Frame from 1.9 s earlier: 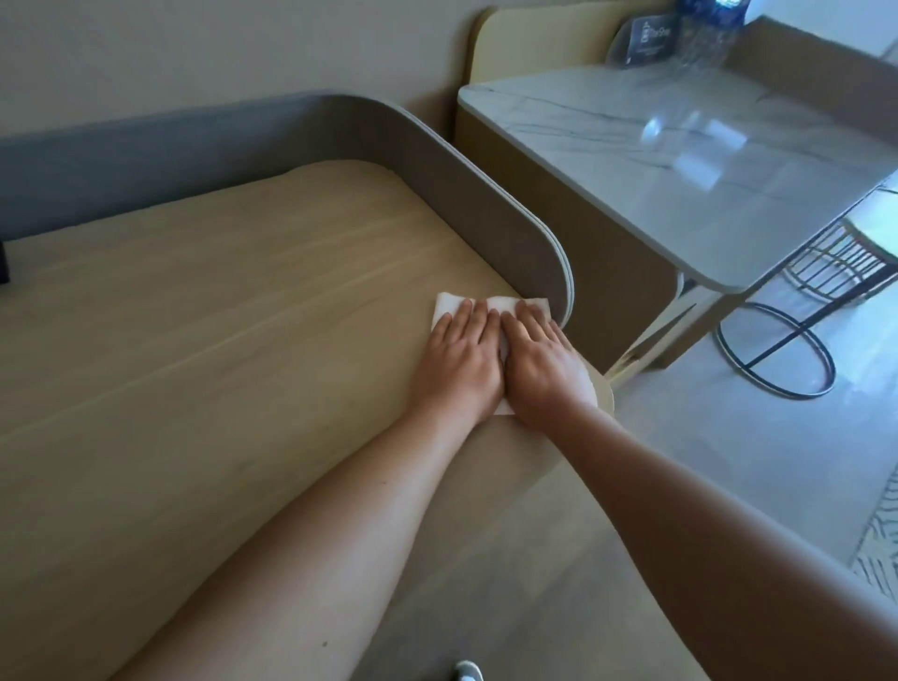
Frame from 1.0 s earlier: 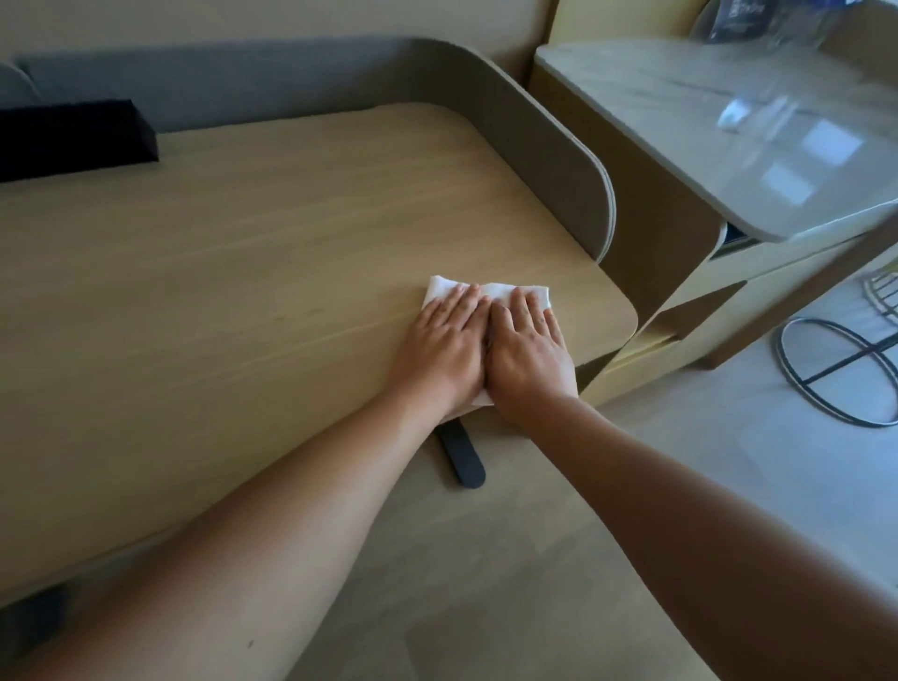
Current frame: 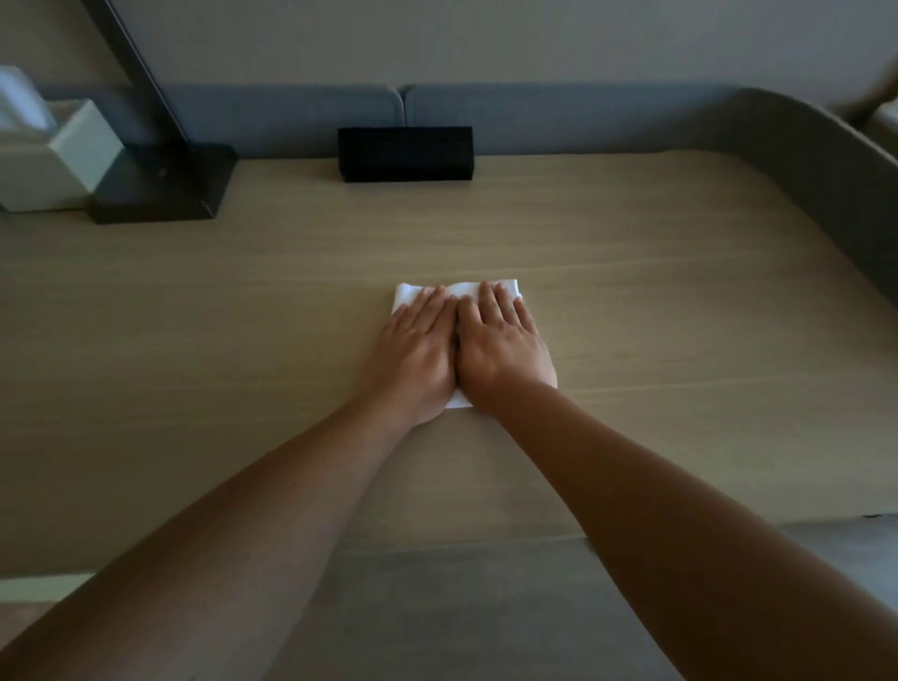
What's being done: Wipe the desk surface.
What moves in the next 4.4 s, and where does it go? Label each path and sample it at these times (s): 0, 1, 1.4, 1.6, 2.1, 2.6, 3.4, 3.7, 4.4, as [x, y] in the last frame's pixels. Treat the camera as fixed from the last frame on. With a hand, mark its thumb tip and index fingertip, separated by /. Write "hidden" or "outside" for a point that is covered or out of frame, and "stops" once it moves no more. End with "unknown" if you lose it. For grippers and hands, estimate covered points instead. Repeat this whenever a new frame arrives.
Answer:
white folded cloth: [457, 340] [81, 357] outside outside outside outside [387, 512] [555, 498] [856, 483]
left hand: [451, 342]/[450, 311] [93, 377]/[78, 328] outside outside outside outside [412, 556]/[367, 455] [575, 539]/[542, 443] [886, 525]/[840, 429]
right hand: [465, 320]/[462, 296] [65, 340]/[83, 311] outside outside outside outside [401, 533]/[405, 455] [569, 508]/[573, 443] [874, 499]/[886, 430]

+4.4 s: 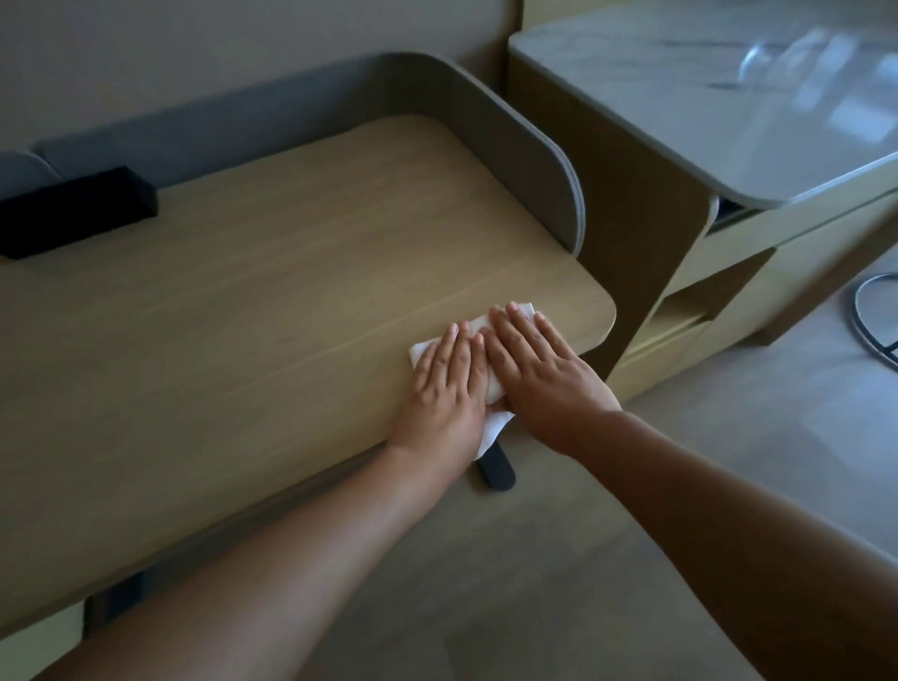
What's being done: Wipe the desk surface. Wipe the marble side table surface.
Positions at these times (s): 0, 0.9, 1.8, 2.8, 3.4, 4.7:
white folded cloth: [485, 376] [589, 325] [757, 190] outside outside outside
left hand: [510, 401]/[466, 337] [601, 339]/[608, 271] [794, 129]/[751, 137] outside outside outside
right hand: [504, 382]/[492, 325] [584, 346]/[591, 283] [816, 208]/[799, 114] outside outside outside

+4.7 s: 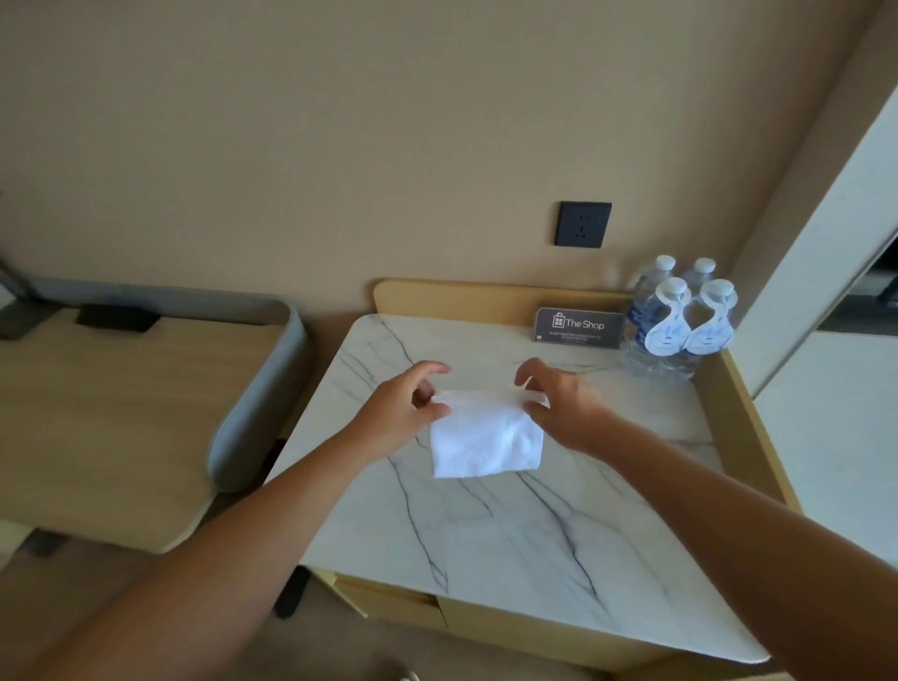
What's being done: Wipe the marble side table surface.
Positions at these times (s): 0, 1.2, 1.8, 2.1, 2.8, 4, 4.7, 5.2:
white folded cloth: [485, 434] [503, 491] [500, 492] [507, 484] [490, 451] [478, 357] [471, 344] [429, 340]
left hand: [447, 407]/[452, 382] [442, 502]/[437, 453] [496, 525]/[488, 447] [496, 512]/[490, 436] [475, 490]/[473, 416] [473, 386]/[468, 340] [462, 345]/[460, 328] [422, 343]/[420, 324]
right hand: [535, 406]/[518, 390] [465, 496]/[477, 457] [508, 512]/[525, 475] [516, 509]/[530, 473] [506, 474]/[513, 434] [479, 379]/[489, 343] [476, 347]/[481, 328] [434, 344]/[437, 324]

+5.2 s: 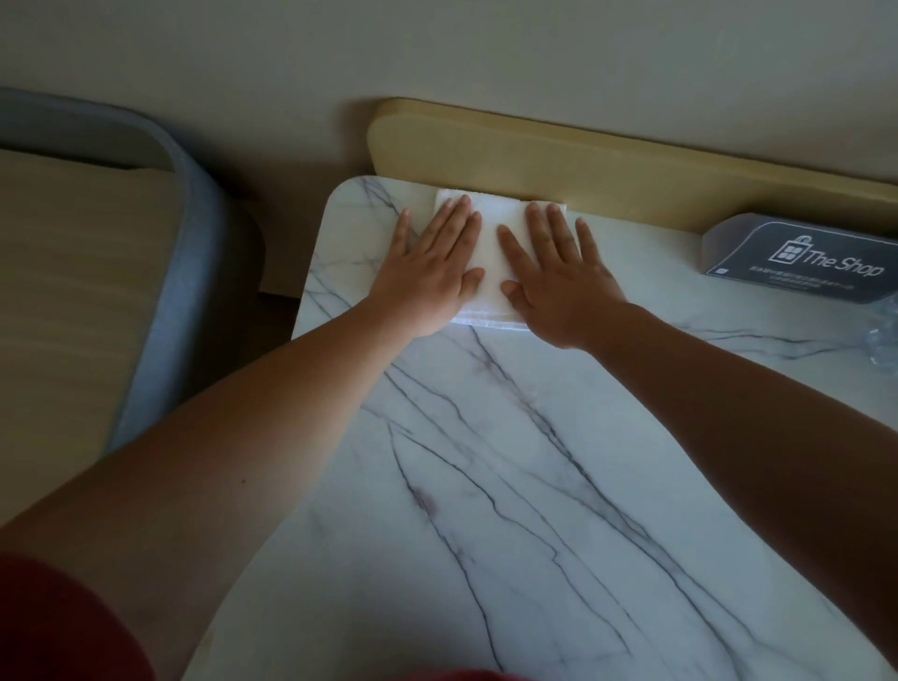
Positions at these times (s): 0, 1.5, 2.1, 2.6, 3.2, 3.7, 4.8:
white folded cloth: [494, 260] [344, 359] [324, 510] [304, 618] outside outside outside
left hand: [478, 268]/[470, 213] [327, 368]/[324, 308] [300, 525]/[295, 455] [287, 624]/[285, 541] outside/[284, 617] outside/[332, 632] outside
right hand: [507, 279]/[509, 221] [345, 381]/[357, 315] [322, 538]/[331, 463] [301, 679]/[316, 565] outside/[319, 645] outside/[385, 650] outside

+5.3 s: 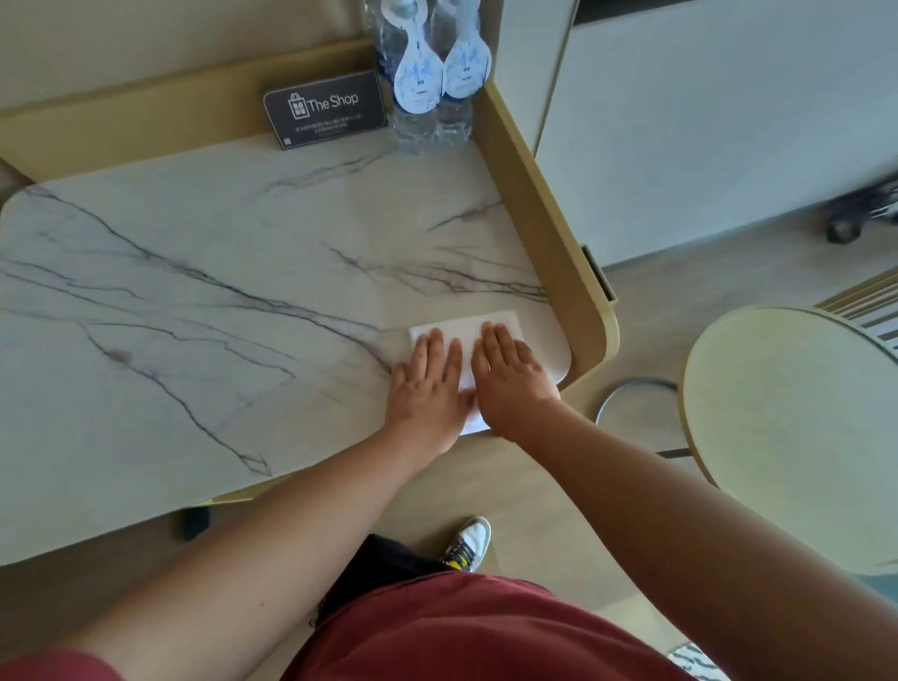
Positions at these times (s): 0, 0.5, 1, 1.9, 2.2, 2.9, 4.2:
white folded cloth: [469, 375] [492, 358] [493, 325] [448, 205] [438, 192] [372, 204] [116, 276]
left hand: [474, 385]/[452, 338] [496, 378]/[479, 325] [495, 342]/[483, 290] [450, 219]/[435, 180] [441, 202]/[423, 168] [372, 214]/[357, 178] [103, 288]/[92, 249]
right hand: [480, 386]/[482, 332] [496, 372]/[511, 317] [497, 332]/[512, 282] [454, 209]/[458, 170] [446, 193]/[445, 156] [382, 206]/[380, 171] [129, 288]/[125, 240]

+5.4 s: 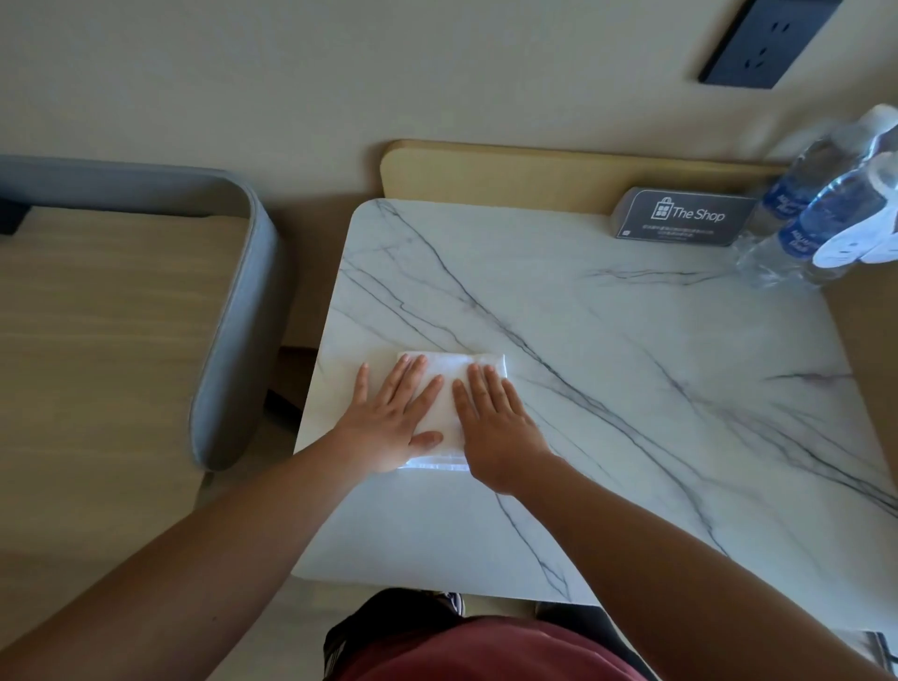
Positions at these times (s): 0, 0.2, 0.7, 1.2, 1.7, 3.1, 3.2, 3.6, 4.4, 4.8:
white folded cloth: [448, 411] [484, 417] [615, 428] [732, 438] [770, 423] [496, 358] [470, 360] [426, 349] [435, 269] [473, 244]
left hand: [441, 428]/[437, 373] [480, 434]/[472, 377] [621, 445]/[598, 389] [738, 454]/[708, 397] [771, 439]/[754, 381] [493, 375]/[480, 324] [467, 375]/[454, 325] [418, 365]/[410, 315] [430, 267]/[421, 238] [466, 241]/[456, 219]
right hand: [477, 431]/[466, 375] [514, 440]/[504, 380] [639, 452]/[630, 393] [764, 457]/[747, 403] [782, 436]/[784, 387] [509, 373]/[506, 322] [486, 374]/[482, 323] [443, 355]/[432, 315] [446, 273]/[444, 236] [483, 252]/[485, 217]

